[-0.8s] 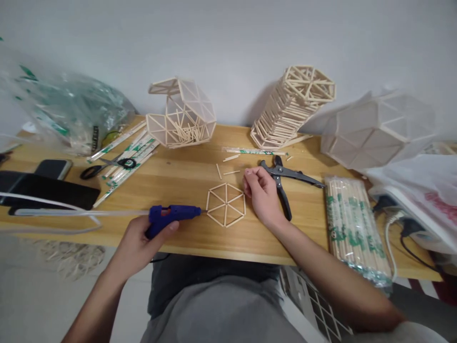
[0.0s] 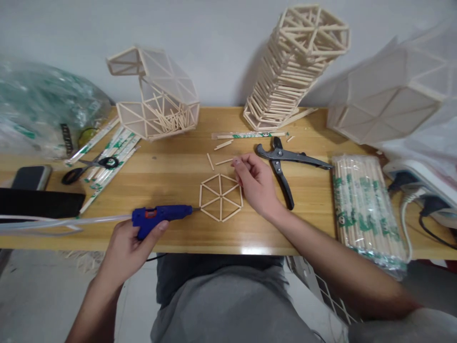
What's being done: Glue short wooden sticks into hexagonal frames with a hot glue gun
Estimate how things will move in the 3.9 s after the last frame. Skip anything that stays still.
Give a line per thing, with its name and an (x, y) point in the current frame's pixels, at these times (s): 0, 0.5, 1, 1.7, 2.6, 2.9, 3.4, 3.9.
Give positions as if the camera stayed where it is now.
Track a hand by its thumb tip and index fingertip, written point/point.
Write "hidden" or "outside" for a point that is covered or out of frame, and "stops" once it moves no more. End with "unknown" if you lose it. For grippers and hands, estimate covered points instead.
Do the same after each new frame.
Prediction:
blue hot glue gun: (156, 216) (155, 216) (155, 217) (157, 216) (165, 229) (180, 235) stops
left hand: (166, 223)/(156, 236) (165, 222)/(151, 240) (164, 223)/(151, 241) (165, 222)/(161, 226) (172, 233)/(168, 234) (187, 237)/(180, 238) (187, 237)/(179, 244) (184, 237)/(177, 243)

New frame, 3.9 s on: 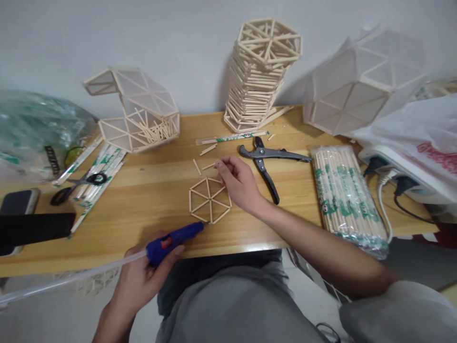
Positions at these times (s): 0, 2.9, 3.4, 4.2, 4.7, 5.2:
blue hot glue gun: (170, 242) (150, 198) stops
left hand: (177, 243)/(171, 250) (160, 202)/(153, 225) (159, 204)/(151, 226) (163, 206)/(159, 221) stops

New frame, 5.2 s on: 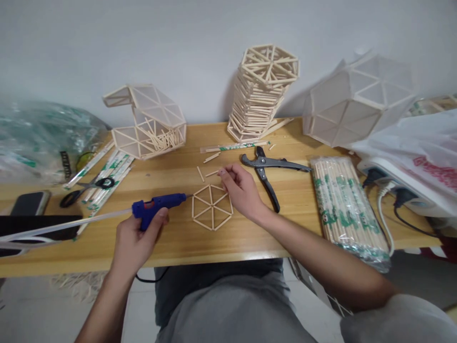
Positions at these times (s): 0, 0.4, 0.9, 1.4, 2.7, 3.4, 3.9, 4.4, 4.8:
blue hot glue gun: (155, 205) (157, 204) (176, 189) (177, 189) (181, 192) (202, 196) stops
left hand: (166, 210)/(162, 225) (168, 210)/(161, 224) (185, 193)/(172, 210) (186, 193)/(174, 207) (190, 198)/(177, 213) (209, 201)/(198, 214) (211, 201)/(199, 215) (211, 201)/(200, 215) (211, 199)/(202, 205)
right hand: (217, 168)/(222, 178) (218, 167)/(222, 177) (218, 166)/(222, 176) (218, 166)/(222, 176) (236, 153)/(234, 171) (246, 145)/(244, 171) (243, 147)/(242, 170) stops

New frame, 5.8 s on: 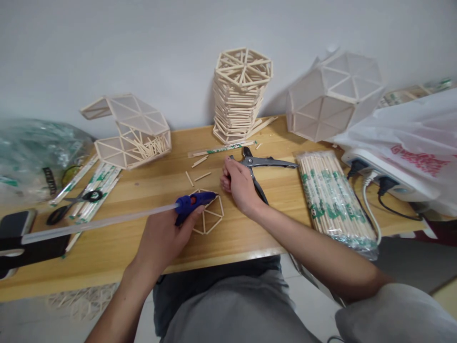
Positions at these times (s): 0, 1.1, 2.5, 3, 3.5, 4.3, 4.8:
blue hot glue gun: (192, 202) (192, 231) stops
left hand: (199, 205)/(194, 213) (198, 235)/(195, 233) (200, 235)/(196, 237) (199, 235)/(195, 234) (197, 234)/(192, 234) (198, 234)/(191, 236) (198, 233)/(193, 228)

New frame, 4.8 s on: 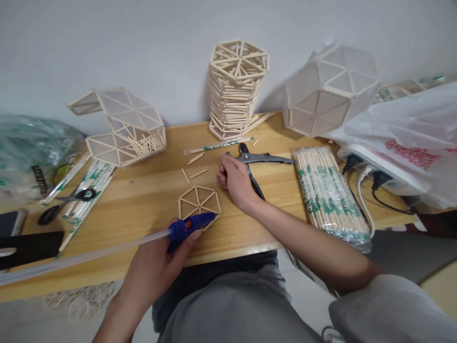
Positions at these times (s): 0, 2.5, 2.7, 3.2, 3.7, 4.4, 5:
blue hot glue gun: (188, 227) hidden (140, 231) (145, 228) (143, 228) (139, 227) (134, 225)
right hand: (218, 147)/(223, 170) (223, 235)/(212, 221) (218, 235)/(211, 221) (218, 233)/(209, 224) (220, 236)/(208, 223) (221, 241)/(210, 226) (204, 201)/(205, 203)

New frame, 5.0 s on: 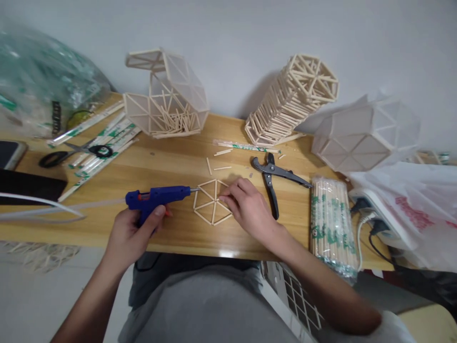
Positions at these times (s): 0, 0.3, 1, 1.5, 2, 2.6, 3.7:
blue hot glue gun: (154, 199) (154, 198) (152, 192) (144, 177) (144, 168) (145, 157) (148, 157)
left hand: (164, 207)/(162, 220) (165, 207)/(161, 223) (168, 195)/(162, 212) (150, 185)/(137, 201) unknown
right hand: (222, 196)/(221, 198) (231, 188)/(232, 191) (282, 141)/(284, 146) (258, 150)/(249, 146) (253, 153)/(247, 150) (259, 155)/(250, 150) (281, 226)/(287, 212)

